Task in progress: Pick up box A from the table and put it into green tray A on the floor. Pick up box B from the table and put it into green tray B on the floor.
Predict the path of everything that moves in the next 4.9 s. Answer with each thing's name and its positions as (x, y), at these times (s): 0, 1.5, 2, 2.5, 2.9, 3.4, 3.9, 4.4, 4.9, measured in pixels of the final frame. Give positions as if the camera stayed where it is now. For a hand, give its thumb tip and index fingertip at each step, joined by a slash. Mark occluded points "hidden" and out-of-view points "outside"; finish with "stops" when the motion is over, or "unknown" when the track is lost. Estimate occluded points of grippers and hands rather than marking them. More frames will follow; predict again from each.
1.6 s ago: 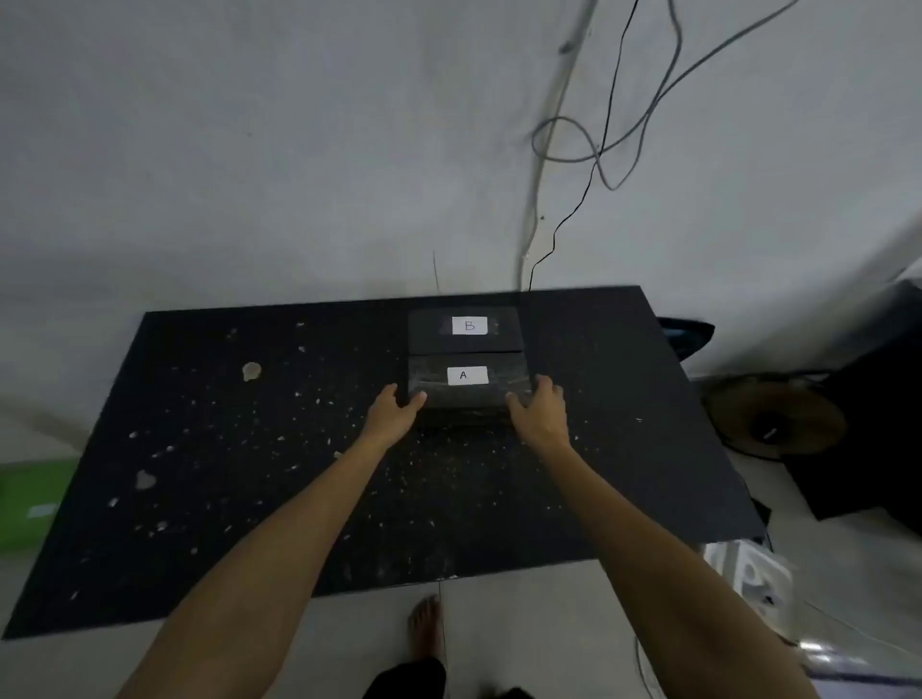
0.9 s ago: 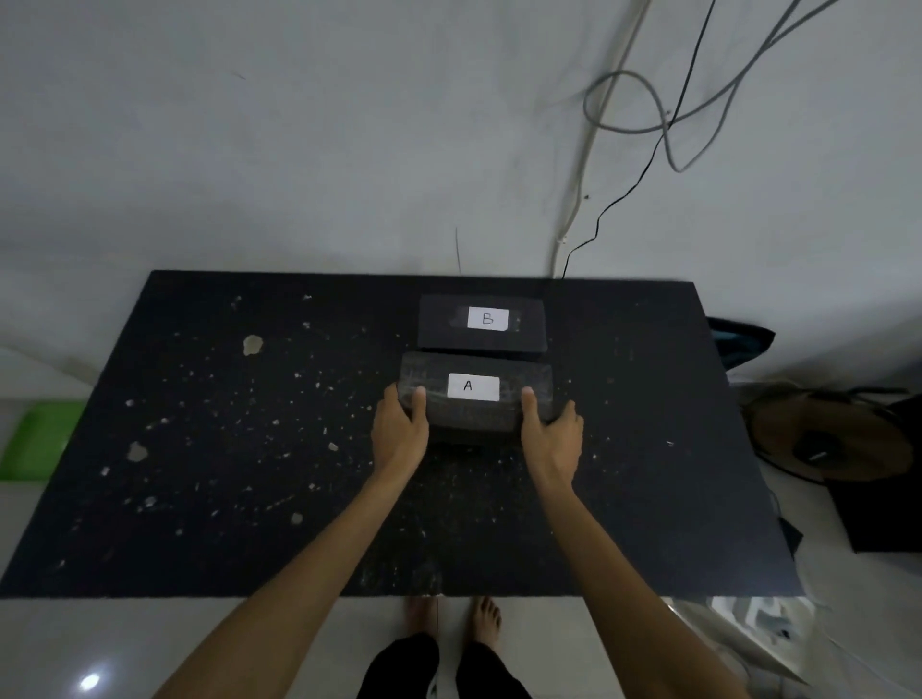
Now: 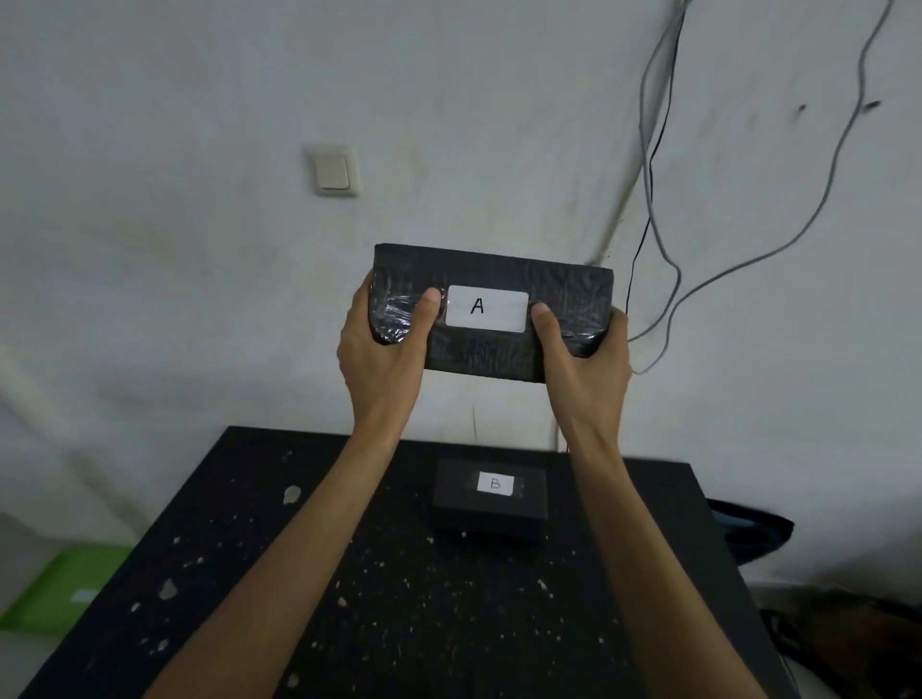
black box labeled A: (490, 313) outside outside (24, 501) (148, 561) (183, 567) (176, 562) stops
left hand: (429, 292)/(393, 273) outside outside outside/(6, 478) (116, 585)/(135, 539) (156, 591)/(169, 547) (145, 585)/(155, 543) (69, 505)/(80, 500) (43, 508)/(52, 506)
right hand: (542, 307)/(579, 304) outside outside (28, 524)/(74, 478) (157, 580)/(181, 538) (188, 591)/(213, 550) (175, 582)/(208, 550) (94, 512)/(117, 511) (33, 542)/(88, 529)

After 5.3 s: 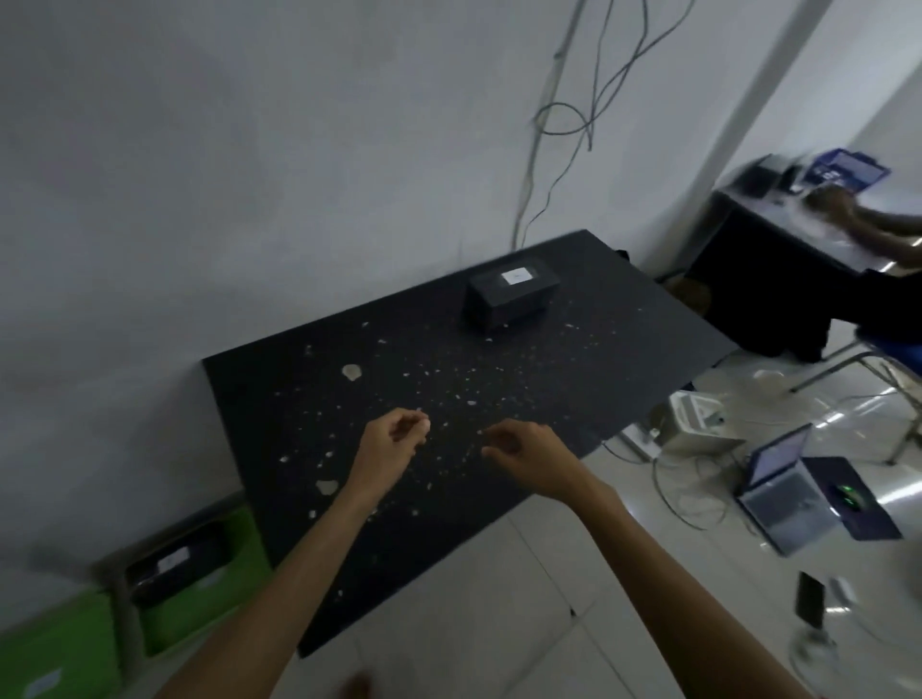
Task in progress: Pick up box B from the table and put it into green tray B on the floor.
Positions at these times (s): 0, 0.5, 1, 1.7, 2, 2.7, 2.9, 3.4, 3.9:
black box labeled B: (511, 290) (511, 290) (511, 290) (507, 265) (500, 240) (374, 423) (310, 525) outside outside
left hand: (426, 424)/(430, 421) (492, 336)/(476, 335) (518, 306)/(468, 289) (492, 258)/(468, 273) (483, 230)/(447, 240) (368, 433)/(293, 465) (287, 568)/(207, 619) outside outside
right hand: (484, 451)/(485, 439) (551, 362)/(549, 364) (555, 285)/(557, 289) (530, 240)/(535, 252) (525, 214)/(524, 226) (401, 380)/(398, 370) (343, 469)/(346, 439) (51, 643)/(91, 590) outside

